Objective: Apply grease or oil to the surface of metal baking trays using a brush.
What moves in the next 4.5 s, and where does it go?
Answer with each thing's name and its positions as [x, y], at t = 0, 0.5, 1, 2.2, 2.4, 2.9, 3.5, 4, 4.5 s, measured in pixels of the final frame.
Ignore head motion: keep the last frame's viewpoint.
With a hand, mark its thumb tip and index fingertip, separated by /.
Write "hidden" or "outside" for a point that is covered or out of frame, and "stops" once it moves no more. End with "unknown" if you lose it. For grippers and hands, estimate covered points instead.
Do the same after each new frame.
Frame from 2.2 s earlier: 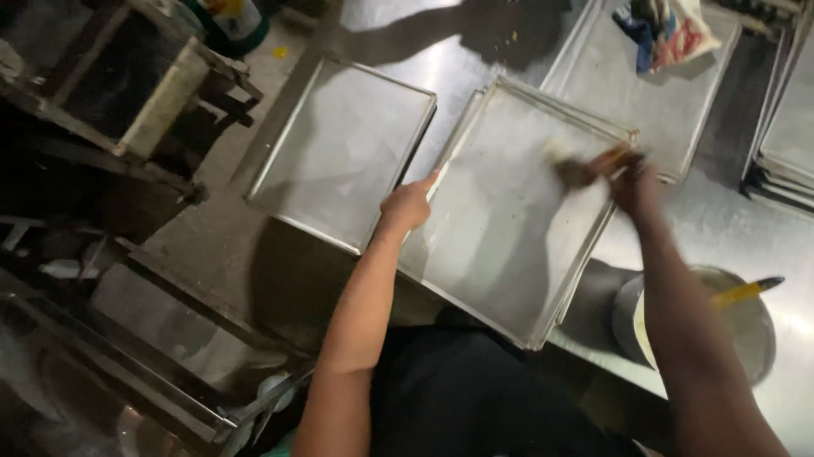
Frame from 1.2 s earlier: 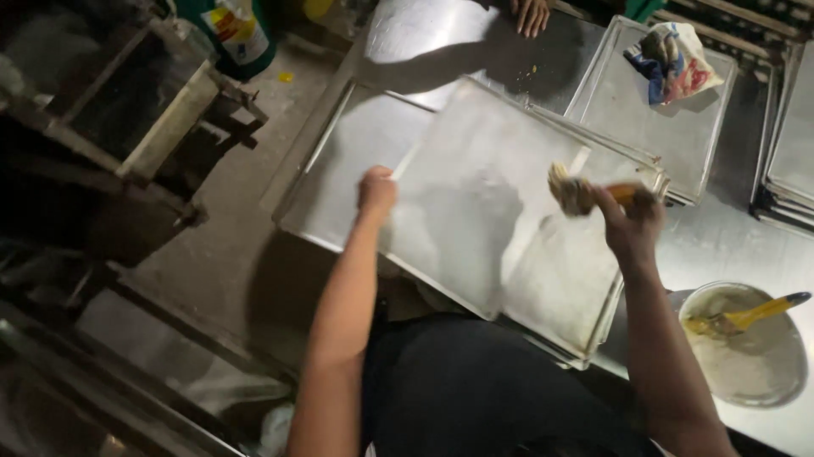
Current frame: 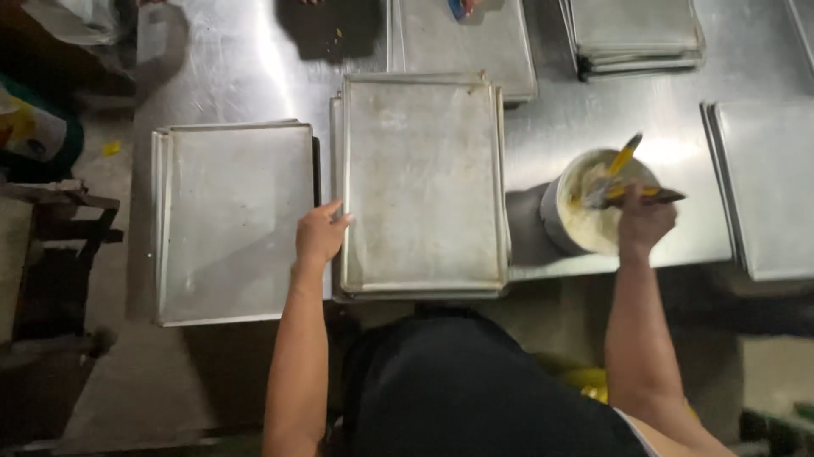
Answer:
yellow-handled grease brush: [630, 196] [612, 183] [405, 269] [449, 166] [462, 275] [490, 106] [449, 247] [485, 246] [647, 113]
metal baking tray: [421, 184] [431, 206] [431, 196] [436, 196] [436, 194] [428, 198] [326, 210] [252, 251] [229, 249]
left hand: [353, 219]/[342, 202] [351, 226]/[346, 205] [348, 229]/[350, 196] [354, 224]/[347, 192] [351, 226]/[346, 193] [350, 222]/[346, 192] [243, 228]/[247, 204] [179, 267]/[176, 255] [342, 242]/[325, 224]
right hand: [630, 186]/[641, 194] [605, 177]/[622, 177] [408, 273]/[408, 262] [456, 169]/[455, 169] [475, 278]/[473, 271] [498, 103]/[492, 107] [443, 249]/[448, 245] [479, 240]/[484, 238] [656, 108]/[667, 117]

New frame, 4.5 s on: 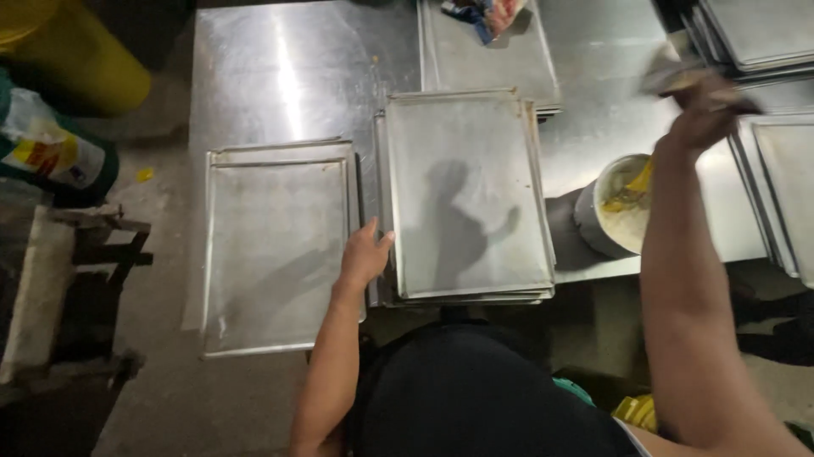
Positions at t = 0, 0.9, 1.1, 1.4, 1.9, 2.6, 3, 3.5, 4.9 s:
yellow-handled grease brush: [697, 89] [636, 185] [700, 194] [658, 214] [568, 165] [452, 102] [458, 243] [510, 226] [499, 237]
metal baking tray: [468, 197] [468, 197] [468, 197] [468, 197] [468, 197] [459, 197] [467, 186] [474, 185] [334, 237]
left hand: [393, 233]/[373, 217] [400, 231]/[392, 218] [392, 232]/[389, 221] [394, 236]/[383, 219] [393, 225]/[386, 204] [393, 229]/[391, 197] [391, 226]/[390, 191] [397, 225]/[390, 184] [250, 271]/[252, 238]
right hand: [708, 83]/[717, 92] [634, 174]/[644, 175] [696, 180]/[704, 186] [653, 198]/[666, 201] [570, 165]/[574, 161] [459, 102]/[457, 101] [473, 232]/[466, 229] [521, 227]/[516, 228] [494, 235]/[497, 230]

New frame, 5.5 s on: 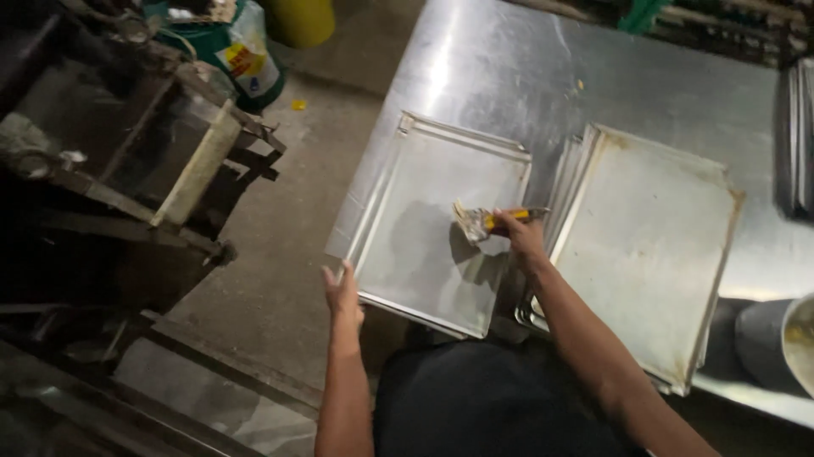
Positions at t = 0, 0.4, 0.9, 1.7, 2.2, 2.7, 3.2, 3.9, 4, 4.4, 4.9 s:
yellow-handled grease brush: [499, 220] [493, 202] [696, 246] outside outside [596, 297] [637, 180] [683, 250] [681, 308] [702, 270] [661, 224]
metal baking tray: [439, 231] [440, 209] [434, 190] [444, 185] stops
stained metal baking tray: [639, 254] [639, 254] [639, 254] [639, 254] [639, 254] [639, 254] [657, 238] [653, 236] [652, 235] [651, 236] [623, 237]
left hand: [346, 258]/[320, 264] [354, 239]/[343, 259] [486, 238]/[478, 228] [547, 241]/[547, 224] [537, 246]/[543, 227] [541, 247]/[545, 216] [546, 246]/[554, 216] [548, 248]/[557, 213] [548, 249]/[556, 213] [543, 249]/[553, 210] [512, 231]/[506, 194]
right hand: [499, 210]/[501, 212] [495, 194]/[498, 196] [703, 239]/[706, 238] outside outside [608, 291]/[610, 287] [646, 189]/[641, 192] [694, 253]/[697, 254] [685, 311]/[686, 313] [714, 275]/[714, 277] [657, 220]/[664, 220]

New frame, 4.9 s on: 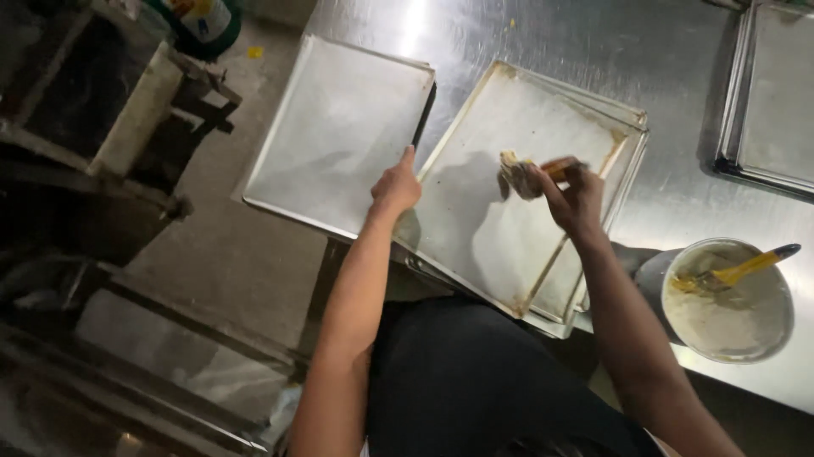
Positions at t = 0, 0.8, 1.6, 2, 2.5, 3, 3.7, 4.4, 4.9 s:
yellow-handled grease brush: [543, 174] [555, 228] [763, 305] [712, 281] [527, 196] [545, 116] [590, 135] [592, 230] [553, 190]
stained metal baking tray: [511, 188] [340, 149] [346, 145] stops
left hand: [411, 182]/[408, 144] [280, 158]/[280, 138] [430, 200]/[434, 174] [433, 200]/[437, 175] [436, 199]/[439, 172] [437, 206]/[448, 174] [437, 201]/[449, 168] [436, 200]/[450, 166] [436, 199]/[440, 159]
right hand: [539, 169]/[547, 169] [555, 219]/[561, 220] [770, 286]/[769, 294] [717, 268]/[726, 274] [530, 202]/[539, 208] [547, 116]/[548, 119] [601, 136]/[594, 138] [612, 229]/[599, 227] [552, 185]/[557, 187]

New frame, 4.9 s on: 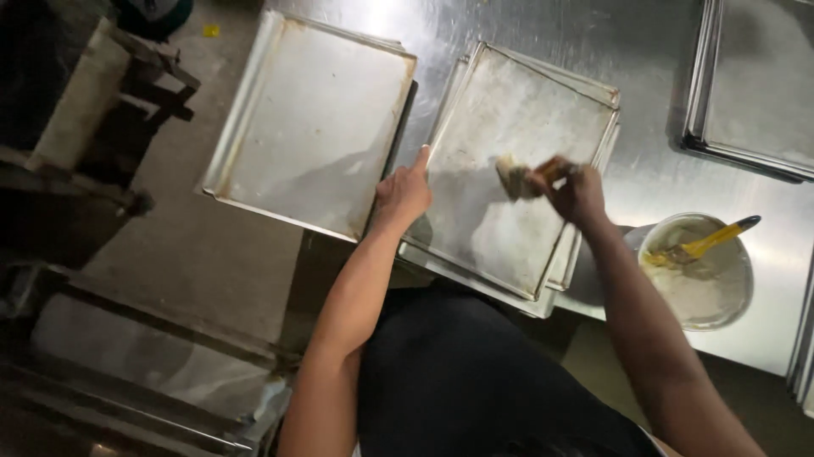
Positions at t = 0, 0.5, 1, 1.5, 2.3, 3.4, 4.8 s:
yellow-handled grease brush: [539, 175] [515, 228] [626, 266] [693, 277] [501, 177] [465, 231] [466, 225]
metal baking tray: [509, 171] [336, 138] [309, 131] stops
left hand: [420, 186]/[423, 144] [250, 156]/[258, 123] [310, 155]/[305, 144] [398, 184]/[391, 172] [402, 179]/[406, 154] [392, 182]/[399, 149] [391, 182]/[397, 151]
right hand: [539, 171]/[543, 172] [507, 224]/[512, 223] [621, 252]/[635, 253] [692, 262]/[698, 267] [500, 178]/[507, 175] [463, 244]/[467, 237] [464, 240]/[470, 232]

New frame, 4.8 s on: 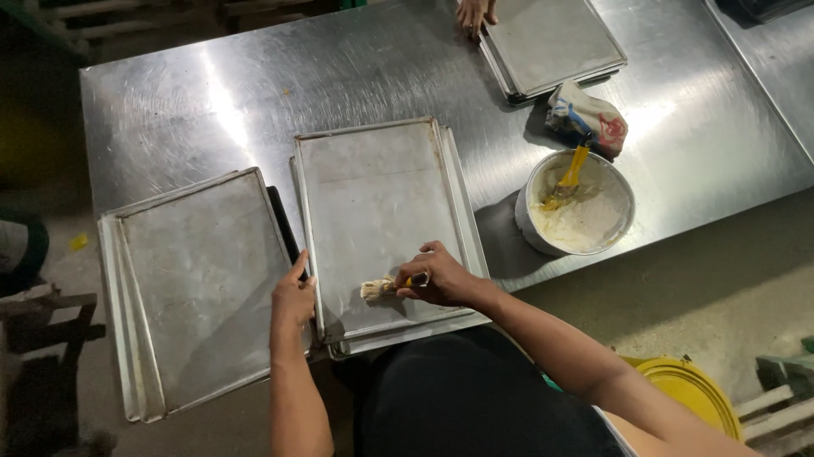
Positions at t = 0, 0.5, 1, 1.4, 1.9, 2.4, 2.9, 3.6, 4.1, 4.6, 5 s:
yellow-handled grease brush: [396, 284] [395, 286] [395, 285] [390, 256] [404, 227] [437, 147] [412, 284] [420, 280] [589, 210] [572, 205] [411, 212]
metal baking tray: [384, 228] [384, 228] [383, 230] [381, 231] [368, 229] [373, 226] [365, 223] [195, 307] stops
left hand: [316, 280]/[306, 251] [314, 282]/[304, 254] [315, 281]/[304, 253] [315, 278]/[306, 250] [314, 279]/[300, 246] [316, 280]/[307, 241] [312, 263]/[296, 233] [142, 356]/[134, 328] [245, 312]/[235, 295] [327, 283]/[309, 258] [329, 280]/[300, 252]
right hand: [401, 298]/[403, 288] [400, 299]/[402, 288] [400, 299]/[402, 288] [395, 259]/[396, 252] [407, 231]/[418, 230] [442, 143]/[438, 146] [414, 292]/[414, 284] [414, 282]/[420, 277] [583, 199]/[593, 202] [559, 191]/[570, 193] [410, 214]/[412, 211]

